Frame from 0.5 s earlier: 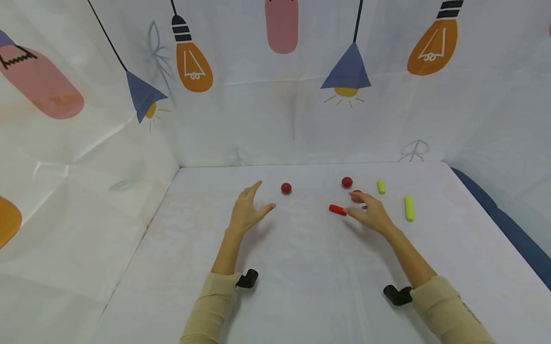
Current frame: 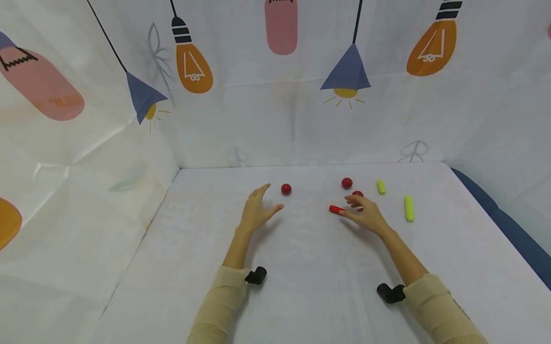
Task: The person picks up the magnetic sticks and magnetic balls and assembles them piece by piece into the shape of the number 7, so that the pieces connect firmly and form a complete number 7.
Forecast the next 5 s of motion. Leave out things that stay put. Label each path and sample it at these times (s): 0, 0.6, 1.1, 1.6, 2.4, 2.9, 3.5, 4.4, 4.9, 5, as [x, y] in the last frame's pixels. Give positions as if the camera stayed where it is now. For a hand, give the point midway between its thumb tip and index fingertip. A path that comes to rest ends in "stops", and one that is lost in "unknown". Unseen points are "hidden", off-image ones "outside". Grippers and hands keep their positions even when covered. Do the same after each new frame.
red magnetic ball: [286, 189] [286, 189] [286, 189] [286, 189] [288, 192] [285, 199] [286, 209] [294, 215] stops
red magnetic stick: [337, 210] [337, 210] [337, 210] [337, 210] [338, 210] [339, 208] [333, 209] [319, 213] [315, 214] [314, 214]
left hand: [276, 196] [282, 194] [284, 191] [288, 188] [290, 191] [288, 199] [289, 210] [296, 216] stops
right hand: [347, 207] [344, 209] [343, 211] [343, 212] [344, 213] [345, 212] [338, 212] [323, 216] [318, 216] [318, 216]

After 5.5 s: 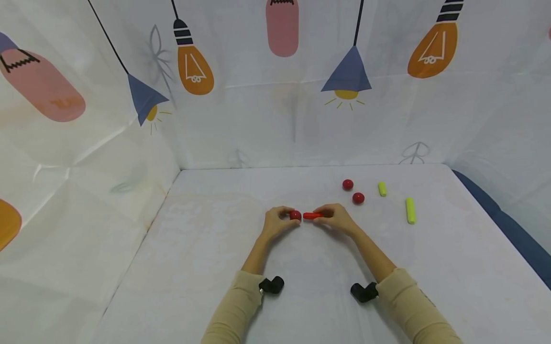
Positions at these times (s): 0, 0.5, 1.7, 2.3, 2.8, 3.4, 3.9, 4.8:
red magnetic ball: [295, 216] [295, 215] [292, 214] [286, 212] stops
red magnetic stick: [313, 216] [309, 216] [306, 215] [299, 213] stops
left hand: [298, 218] [298, 218] [294, 215] [288, 214] stops
right hand: [315, 218] [314, 218] [314, 217] [335, 209] [362, 195] [361, 197] [360, 198] [351, 204]

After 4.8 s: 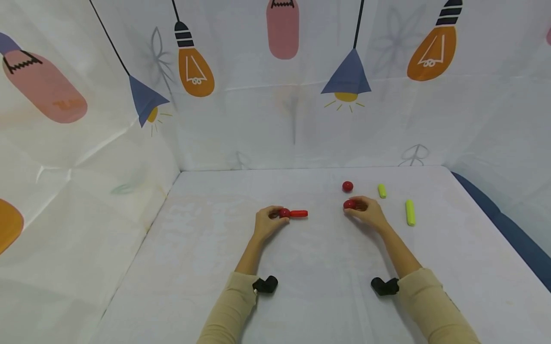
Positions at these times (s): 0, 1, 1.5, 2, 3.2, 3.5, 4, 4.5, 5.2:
red magnetic ball: [349, 205] [337, 209] [332, 210] [329, 211] [323, 212] [321, 212] [320, 213] stops
right hand: [351, 205] [339, 210] [334, 212] [330, 213] [324, 214] [323, 214] [321, 215] stops

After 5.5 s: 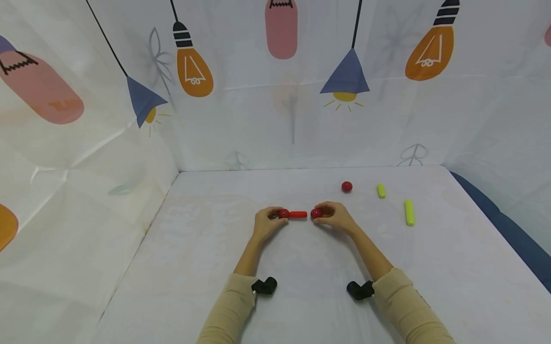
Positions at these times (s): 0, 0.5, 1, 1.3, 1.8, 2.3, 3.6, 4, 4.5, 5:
right hand: [317, 216] [315, 215] [313, 216] [314, 215] [314, 215] [318, 215] [317, 215] [317, 215] [322, 215] [343, 212]

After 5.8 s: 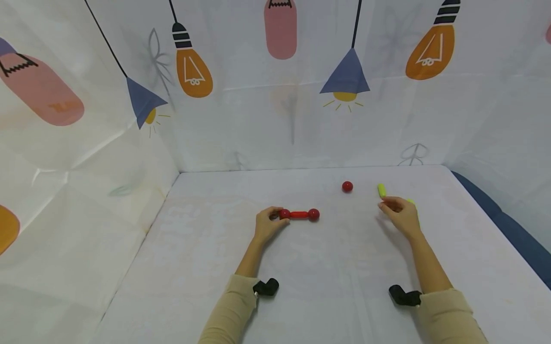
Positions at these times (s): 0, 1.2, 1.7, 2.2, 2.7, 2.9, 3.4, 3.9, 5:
long yellow magnetic stick: [411, 203] [411, 203] [410, 212] [410, 211] [412, 211] [408, 210] [398, 212] [385, 213] [361, 221]
right hand: [385, 203] [416, 208] [418, 209] [418, 211] [419, 209] [416, 208] [404, 209] [392, 210] [365, 218]

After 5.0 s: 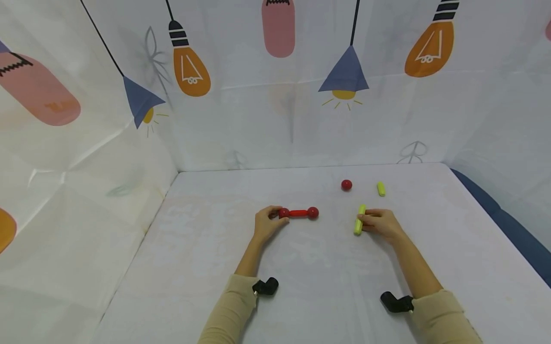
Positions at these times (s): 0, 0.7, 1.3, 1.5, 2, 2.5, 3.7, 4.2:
long yellow magnetic stick: [360, 220] [346, 224] [336, 226] [332, 227] [326, 229] [320, 230] [313, 230] [312, 231]
right hand: [364, 216] [350, 221] [338, 222] [335, 223] [328, 225] [322, 226] [315, 226] [314, 227]

